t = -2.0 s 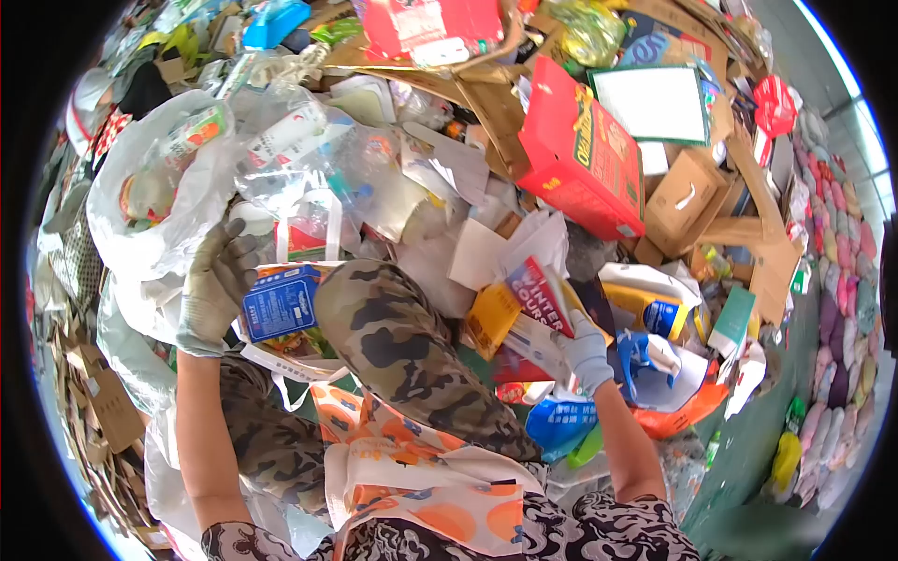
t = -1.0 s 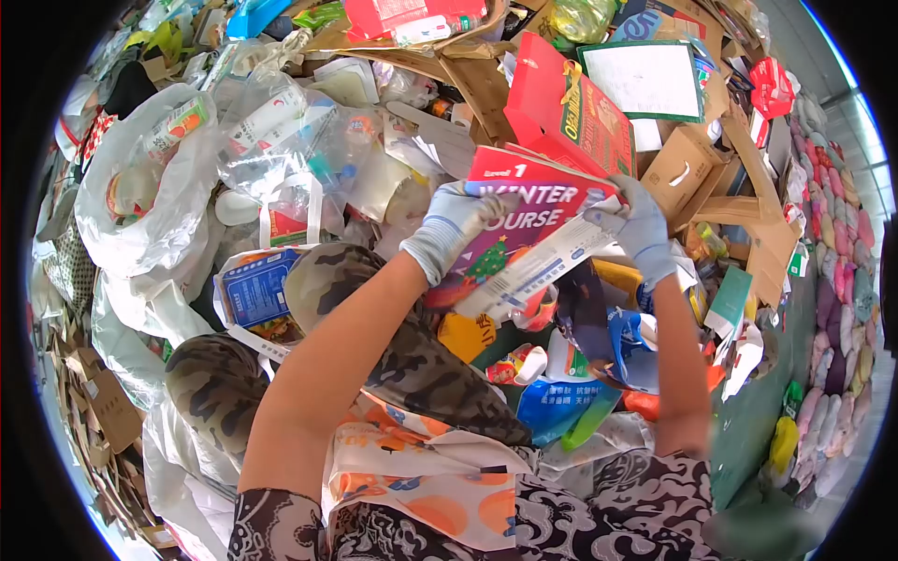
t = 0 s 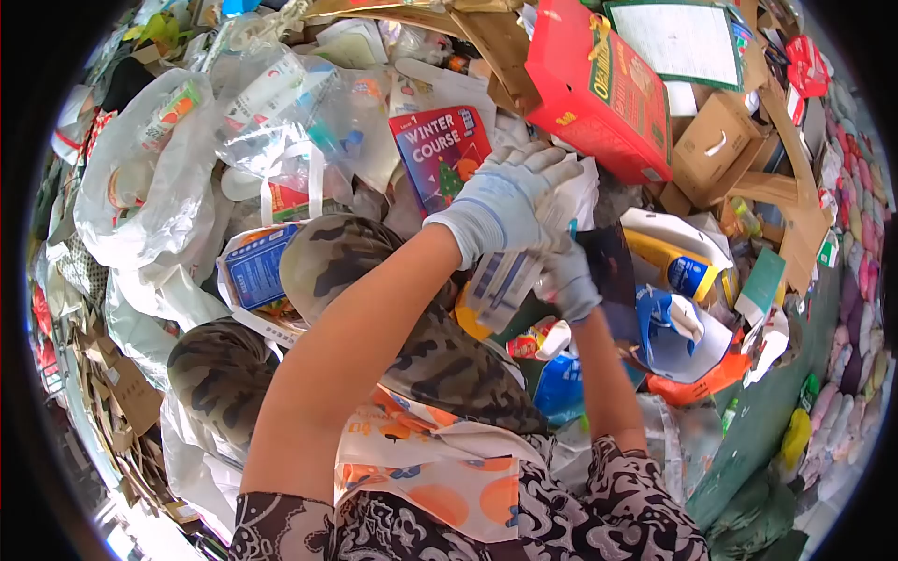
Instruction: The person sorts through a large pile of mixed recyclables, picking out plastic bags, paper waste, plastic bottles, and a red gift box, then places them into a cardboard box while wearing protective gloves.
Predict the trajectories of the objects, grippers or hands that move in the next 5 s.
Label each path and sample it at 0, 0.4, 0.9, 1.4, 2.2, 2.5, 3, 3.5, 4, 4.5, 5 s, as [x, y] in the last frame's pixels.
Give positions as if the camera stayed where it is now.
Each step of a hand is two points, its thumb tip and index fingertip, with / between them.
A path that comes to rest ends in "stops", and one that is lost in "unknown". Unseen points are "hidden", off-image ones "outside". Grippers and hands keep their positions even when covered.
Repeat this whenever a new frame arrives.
flattened white and blue carton: [508, 273] [545, 245] [382, 34] [283, 286] [291, 275] [294, 271] [295, 260] [296, 250] [324, 248] [271, 280] [271, 283]
white paper bag with handles: [258, 285] [258, 285] [258, 285] [258, 285] [292, 296] [271, 333] [279, 312] [279, 300] [275, 283] [287, 289] [276, 285]
red and yellow paper cup: [539, 341] [539, 341] hidden hidden [228, 329] [273, 267] [265, 327] [268, 327] hidden hidden hidden
yellow paper packet: [471, 316] [471, 316] [471, 316] hidden hidden hidden hidden hidden hidden hidden [500, 304]
left hand: [562, 233]/[568, 158] [555, 234]/[559, 181] [312, 58]/[298, 51] [257, 290]/[243, 256] [283, 256]/[271, 230] [254, 307]/[237, 293] [271, 335]/[260, 341] [284, 336]/[283, 350] [304, 327]/[319, 327] [295, 322]/[302, 315] [283, 324]/[312, 309]
right hand: [530, 244]/[531, 232] [557, 195]/[549, 178] [534, 321]/[531, 293] [542, 323]/[542, 310] [262, 300]/[256, 251] [294, 249]/[298, 219] [291, 310]/[279, 262] [292, 316]/[273, 271] [300, 293]/[301, 286] [269, 315]/[244, 298] [517, 290]/[509, 303]

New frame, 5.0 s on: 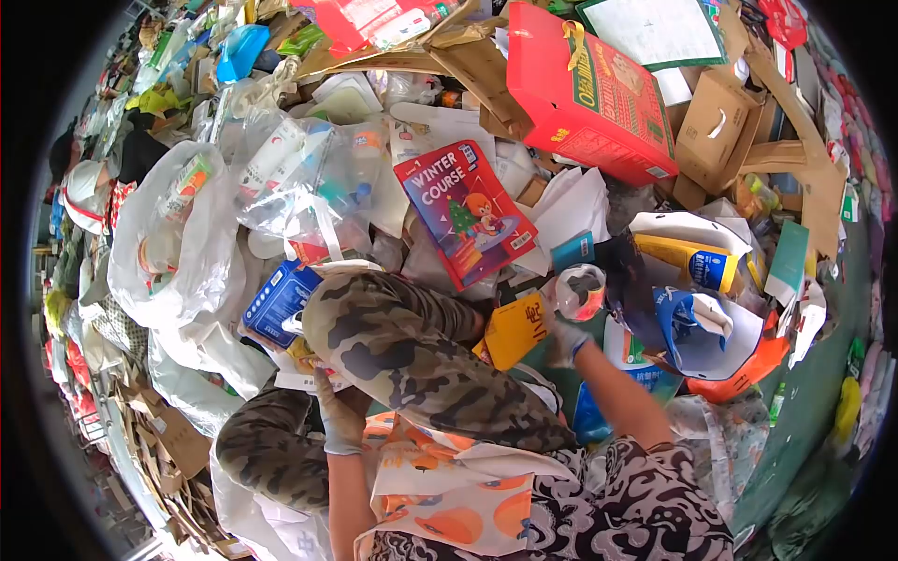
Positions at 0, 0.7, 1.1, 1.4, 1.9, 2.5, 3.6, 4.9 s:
red Winter Course booklet: [464, 212] [464, 212] [464, 212] [464, 212] [464, 212] [464, 212] [464, 212] [517, 146]
white paper bag with handles: [306, 337] [329, 341] [324, 338] [308, 333] [315, 342] [342, 355] [335, 329] [308, 352]
blue carton: [283, 302] [283, 302] [283, 302] [283, 302] [283, 302] [320, 295] [296, 317] [306, 283]
yellow paper packet: [515, 331] [410, 106] [305, 349] [298, 336] [315, 356] [334, 372] [336, 347] [308, 367]
left hand: [317, 370]/[343, 354] [298, 379]/[312, 381] [323, 373]/[336, 372] [314, 374]/[334, 375] [318, 384]/[313, 392] [283, 300]/[266, 293] [328, 285]/[312, 279] [298, 304]/[292, 294]
right hand: [539, 313]/[535, 326] [486, 82]/[501, 41] [291, 351]/[279, 319] [294, 320]/[266, 307] [304, 336]/[282, 327] [306, 348]/[303, 339] [300, 311]/[298, 290] [552, 171]/[559, 143]

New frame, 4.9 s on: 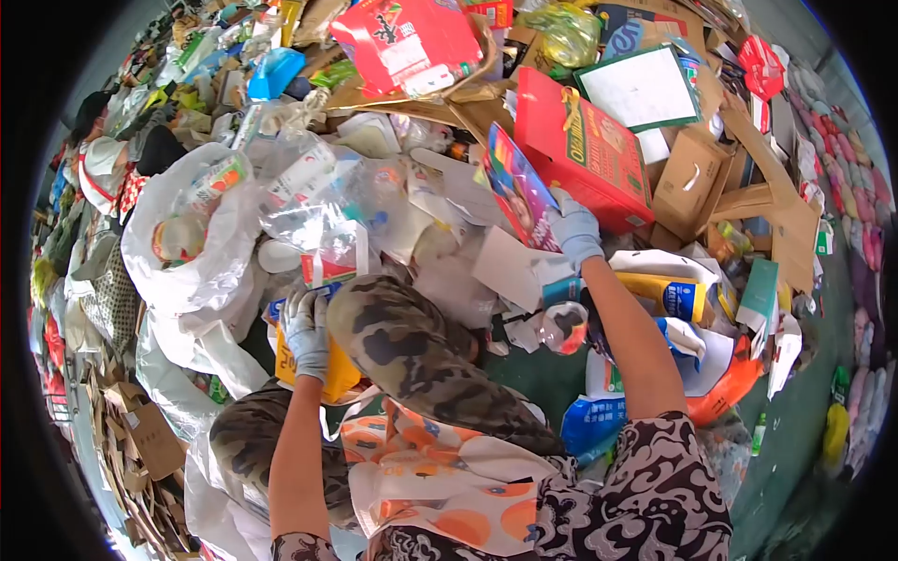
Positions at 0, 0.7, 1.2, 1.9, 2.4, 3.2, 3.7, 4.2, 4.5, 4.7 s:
red Winter Course booklet: [521, 189] [457, 223] stops
clear plastic wrapper with red and yellow label: hidden hidden [565, 235] [310, 275] [189, 497] [244, 518] stops
clear plastic cup: [563, 327] [556, 332] [285, 262] hidden hidden hidden hidden hidden hidden hidden
dark cloth: [609, 318] [609, 318] hidden hidden hidden hidden hidden [638, 316] [653, 333] [634, 315]
left hand: [318, 303]/[313, 294] [338, 302]/[323, 281] [319, 286]/[311, 272] [189, 407]/[189, 348] [208, 517]/[200, 505] [309, 519]/[302, 517] [288, 560]/[281, 558] [198, 403]/[188, 380] [241, 356]/[237, 330] [264, 322]/[265, 306]
right hand: [547, 211]/[555, 189] [564, 328]/[567, 317] [590, 240]/[585, 232] [287, 268]/[269, 241] [244, 324]/[242, 277] [378, 217]/[375, 208] [479, 231]/[478, 225] [628, 345]/[635, 321] [631, 364]/[638, 346] [579, 320]/[577, 300]

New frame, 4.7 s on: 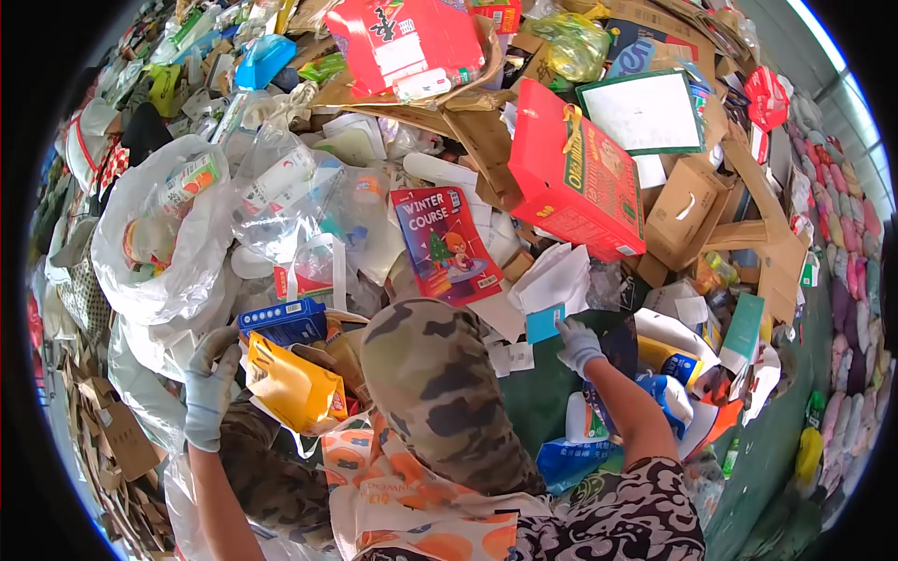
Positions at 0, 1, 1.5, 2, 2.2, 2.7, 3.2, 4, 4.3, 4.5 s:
white paper bag with handles: [306, 376] [306, 376] [290, 387] [281, 389] [287, 379] [288, 382] [286, 388] [285, 392] [288, 401] [282, 420]
blue carton: [283, 323] [283, 323] [283, 323] [283, 323] [283, 323] [283, 323] [283, 323] [226, 364] [241, 397] [226, 439]
crumpled white paper: [553, 279] [602, 241] [232, 375] [275, 357] [276, 361] [275, 367] [285, 391] [313, 382] [309, 412] [296, 435]
left hand: [232, 355]/[233, 337] [218, 379]/[205, 369] [274, 412]/[281, 411] [273, 442]/[287, 430] [265, 494]/[284, 474] [308, 429]/[312, 417] [293, 404]/[282, 384] [315, 383]/[300, 363] [301, 376]/[307, 360] [259, 360]/[272, 356]
right hand: [561, 352]/[560, 331] [621, 226]/[619, 214] [236, 361]/[212, 352] [276, 390]/[270, 362] [268, 383]/[264, 357] [266, 384]/[268, 371] [302, 382]/[287, 372] [251, 361]/[258, 353] [283, 413]/[286, 393] [283, 455]/[288, 437]

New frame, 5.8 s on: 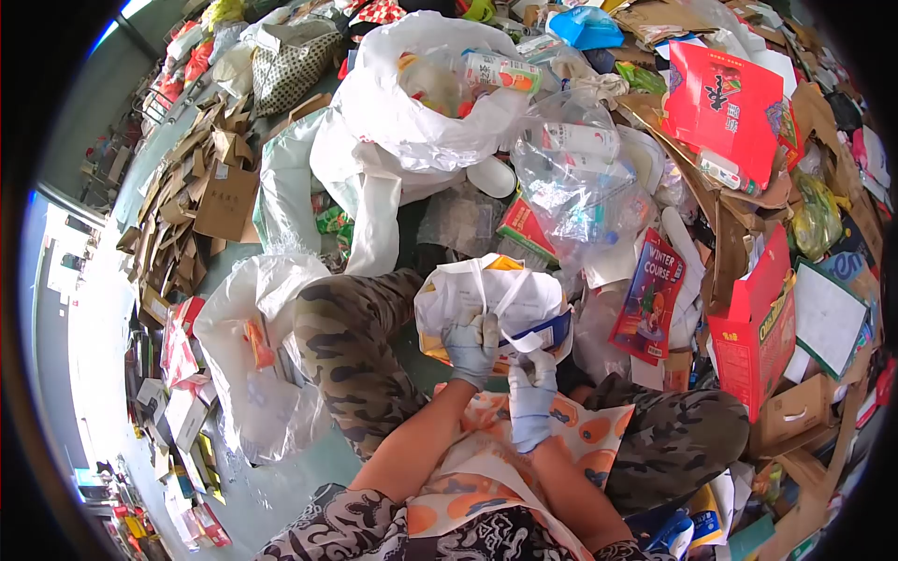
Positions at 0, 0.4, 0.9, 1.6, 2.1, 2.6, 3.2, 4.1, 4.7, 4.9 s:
white paper bag with handles: [491, 311] [494, 300] [507, 332] [501, 359] [512, 367] [524, 361] [505, 352] [513, 352] [504, 356] [522, 363]
left hand: [493, 320]/[489, 323] [499, 308]/[493, 308] [511, 361]/[505, 351] [519, 367]/[510, 363] [530, 362]/[535, 384] [534, 363]/[524, 344] [508, 372]/[506, 360] [534, 323]/[532, 328] [501, 332]/[501, 334] [531, 350]/[528, 355]
right hand: [512, 361]/[523, 348] [513, 351]/[520, 346] [515, 365]/[510, 373] [552, 259]/[550, 277] [461, 293]/[468, 294] [579, 262]/[572, 287] [489, 264]/[507, 284] [519, 364]/[523, 338] [542, 388]/[533, 377] [596, 314]/[585, 320]

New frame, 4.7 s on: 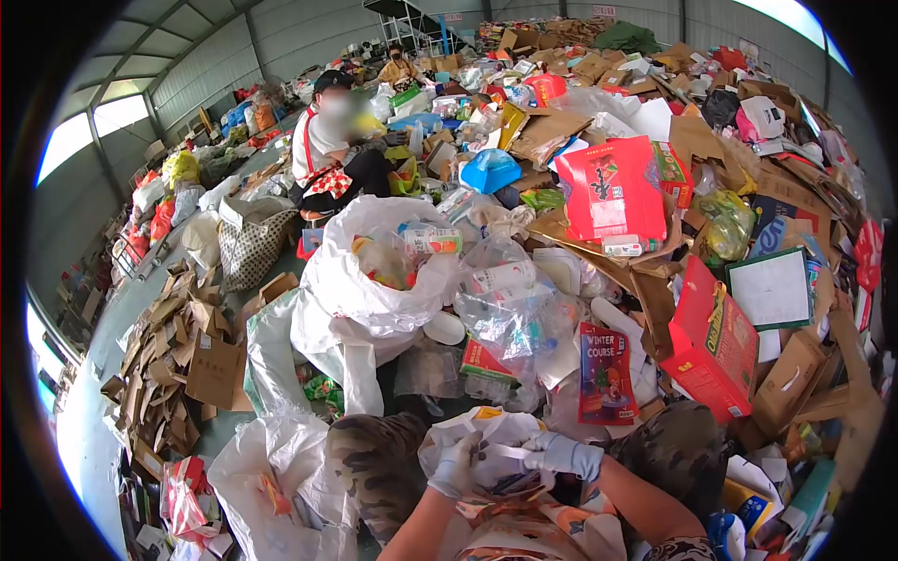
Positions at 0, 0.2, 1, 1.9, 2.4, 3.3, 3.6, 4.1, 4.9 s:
white paper bag with handles: [488, 452] [502, 450] [506, 464] [504, 464] [489, 475] [489, 467] [494, 464] [490, 465] [480, 466]
left hand: [480, 435]/[481, 438] [506, 440]/[507, 446] [519, 473]/[508, 471] [508, 462]/[514, 459] [492, 462]/[498, 459] [497, 455]/[506, 456] [501, 460]/[511, 461] [500, 466]/[512, 468] [486, 473]/[482, 473]
right hand: [524, 464]/[516, 460] [543, 396]/[536, 403] [548, 367]/[539, 375] [418, 474]/[426, 469] [489, 441]/[493, 438] [499, 486]/[496, 465] [505, 485]/[500, 466] [503, 477]/[496, 462] [526, 452]/[534, 434]

